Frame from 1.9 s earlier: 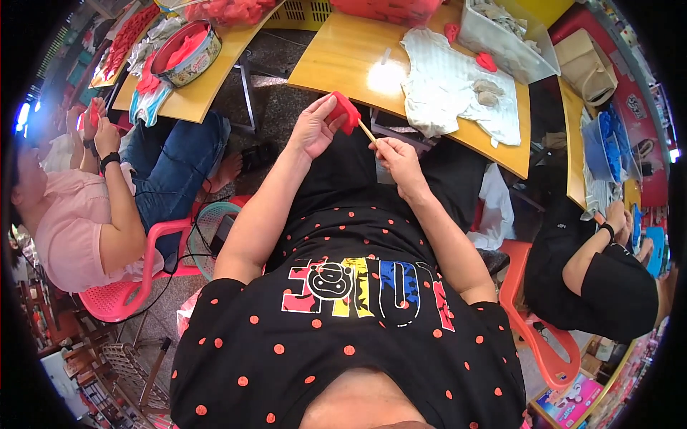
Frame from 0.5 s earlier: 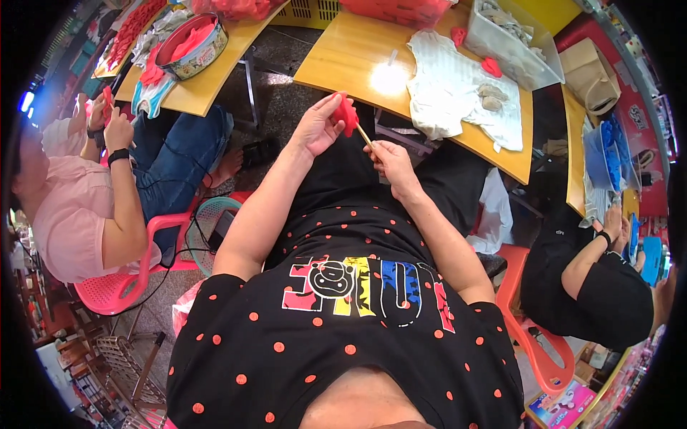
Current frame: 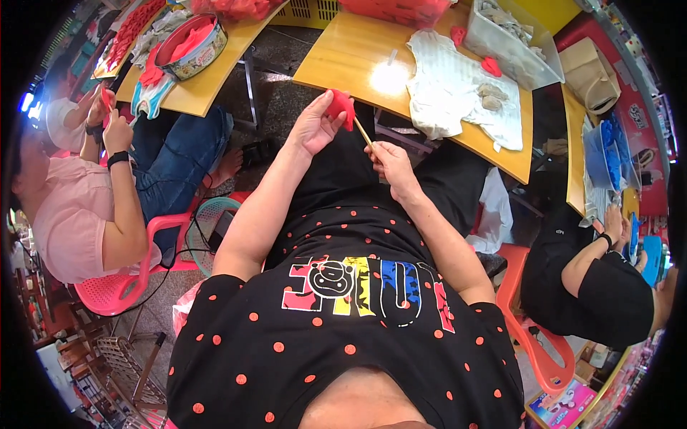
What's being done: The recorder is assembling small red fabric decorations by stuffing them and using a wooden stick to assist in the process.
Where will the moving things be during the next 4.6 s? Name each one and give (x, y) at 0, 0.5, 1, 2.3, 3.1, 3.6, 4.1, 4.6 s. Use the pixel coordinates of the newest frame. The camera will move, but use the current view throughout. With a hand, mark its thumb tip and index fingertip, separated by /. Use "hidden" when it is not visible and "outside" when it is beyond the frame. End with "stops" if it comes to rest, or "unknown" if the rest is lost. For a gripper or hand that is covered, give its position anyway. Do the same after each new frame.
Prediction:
small red fabric piece: (341, 108) (333, 107) (329, 101) (341, 114) (342, 110) (348, 107) (353, 103) (344, 109)
left hand: (328, 92)/(337, 91) (323, 92)/(328, 91) (317, 92)/(323, 89) (334, 122)/(331, 73) (336, 122)/(341, 77) unknown

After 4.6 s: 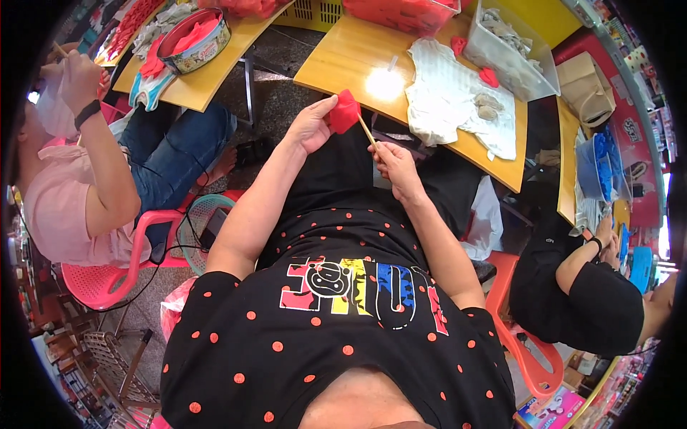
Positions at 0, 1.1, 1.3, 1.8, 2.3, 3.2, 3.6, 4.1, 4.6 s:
small red fabric piece: (343, 112) (323, 112) (334, 111) (364, 141) (361, 133) (340, 110) (344, 110) (358, 118) (359, 121)
thin wooden stick: (370, 136) (361, 128) (373, 116) (389, 114) (383, 118) (380, 114) (374, 134) (380, 133) (381, 138)
left hand: (333, 96)/(342, 97) (316, 92)/(323, 93) (325, 89)/(331, 90) (370, 126)/(373, 125) (358, 114)/(363, 112) (322, 91)/(330, 89) (333, 93)/(339, 88) (359, 114)/(361, 111) (362, 120)/(363, 120)
right hand: (377, 145)/(369, 153) (374, 144)/(366, 157) (372, 140)/(369, 144) (377, 138)/(373, 140) (377, 136)/(375, 147) (391, 136)/(384, 133) (394, 149)/(393, 140) (388, 145)/(382, 145) (388, 146)/(380, 147)

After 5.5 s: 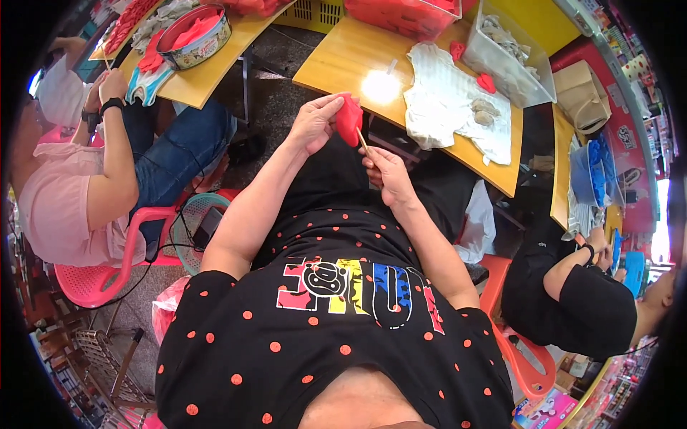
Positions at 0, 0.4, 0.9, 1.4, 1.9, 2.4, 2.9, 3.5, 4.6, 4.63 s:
left hand: (340, 98)/(349, 93) (337, 96)/(346, 95) (340, 99)/(348, 99) (344, 102)/(351, 104) (336, 97)/(344, 98) (331, 92)/(344, 95) (344, 102)/(351, 102) (333, 94)/(343, 93) (354, 112)/(358, 113) (355, 114)/(360, 115)

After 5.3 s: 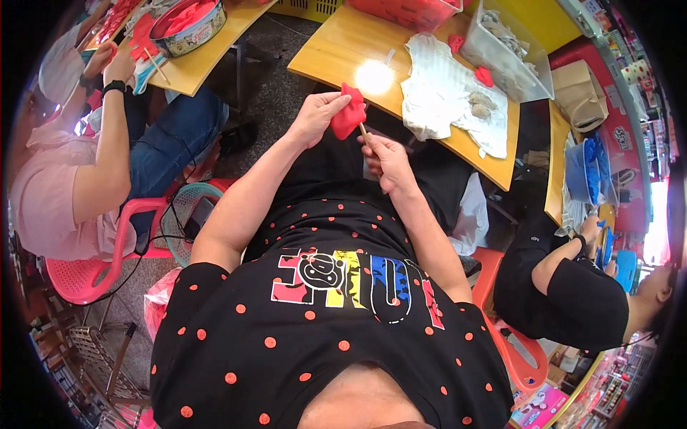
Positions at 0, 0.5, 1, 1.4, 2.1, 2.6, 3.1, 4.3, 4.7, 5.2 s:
small red fabric piece: (348, 112) (342, 103) (343, 105) (342, 103) (344, 106) (343, 106) (344, 108) (343, 117) (344, 125) (345, 109)
left hand: (348, 95)/(359, 99) (335, 85)/(346, 85) (336, 90)/(342, 88) (326, 82)/(336, 84) (335, 88)/(345, 90) (330, 85)/(339, 85) (338, 87)/(344, 90) (349, 106)/(353, 108) (352, 116)/(354, 118) (335, 88)/(344, 91)

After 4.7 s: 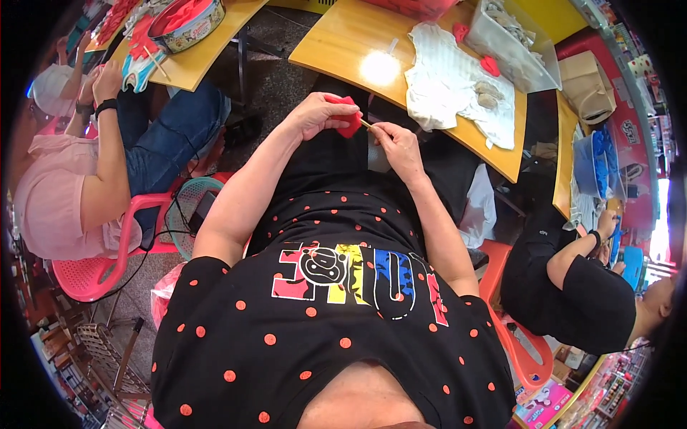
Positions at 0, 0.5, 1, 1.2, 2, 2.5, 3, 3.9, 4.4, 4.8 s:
small red fabric piece: (347, 116) (347, 99) (351, 98) (348, 96) (340, 94) (346, 92) (342, 98) (353, 120) (350, 112) (353, 102)
thin wooden stick: (366, 124) (371, 121) (363, 129) (365, 127) (362, 140) (364, 120) (361, 125) (378, 135) (371, 135) (375, 125)
left hand: (355, 107)/(356, 108) (336, 79)/(345, 81) (342, 81)/(351, 82) (341, 81)/(349, 81) (331, 78)/(341, 79) (335, 77)/(344, 77) (328, 75)/(340, 76) (362, 114)/(367, 114) (361, 111)/(364, 109) (341, 82)/(356, 85)
right hand: (376, 128)/(373, 129) (377, 126)/(369, 133) (366, 127)/(356, 130) (368, 124)/(360, 126) (470, 411)/(520, 393) (368, 132)/(365, 127) (367, 133)/(358, 135) (387, 141)/(383, 142) (376, 139)/(370, 142) (383, 133)/(375, 140)

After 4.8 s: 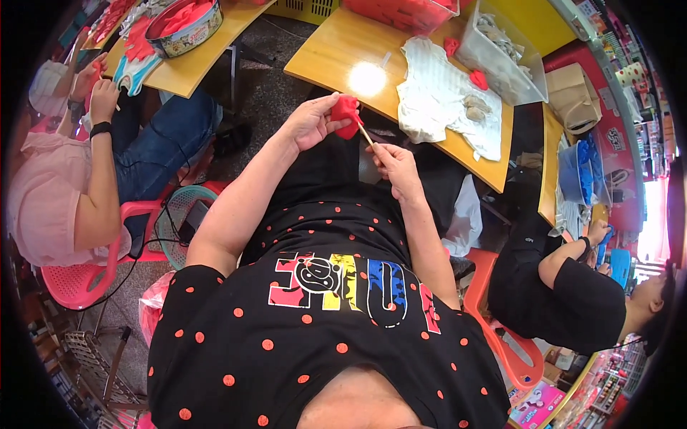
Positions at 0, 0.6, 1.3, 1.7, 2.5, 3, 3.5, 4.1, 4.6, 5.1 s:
small red fabric piece: (346, 115) (347, 112) (366, 102) (363, 100) (357, 111) (357, 111) (351, 104) (354, 112) (369, 126) (375, 130)
thin wooden stick: (367, 137) (359, 136) (374, 122) (368, 132) (355, 138) (356, 138) (354, 135) (369, 136) (400, 125) (418, 120)
left hand: (335, 94)/(350, 97) (334, 94)/(345, 94) (327, 88)/(331, 87) (333, 93)/(339, 89) (339, 96)/(344, 96) (337, 97)/(343, 97) (338, 97)/(338, 90) (346, 104)/(344, 95) (353, 110)/(354, 111) (350, 103)/(357, 117)
right hand: (375, 146)/(367, 152) (367, 144)/(358, 150) (382, 135)/(379, 136) (374, 142)/(369, 143) (359, 143)/(350, 148) (360, 142)/(351, 149) (362, 145)/(357, 149) (374, 141)/(376, 136) (388, 133)/(384, 130) (399, 133)/(397, 133)

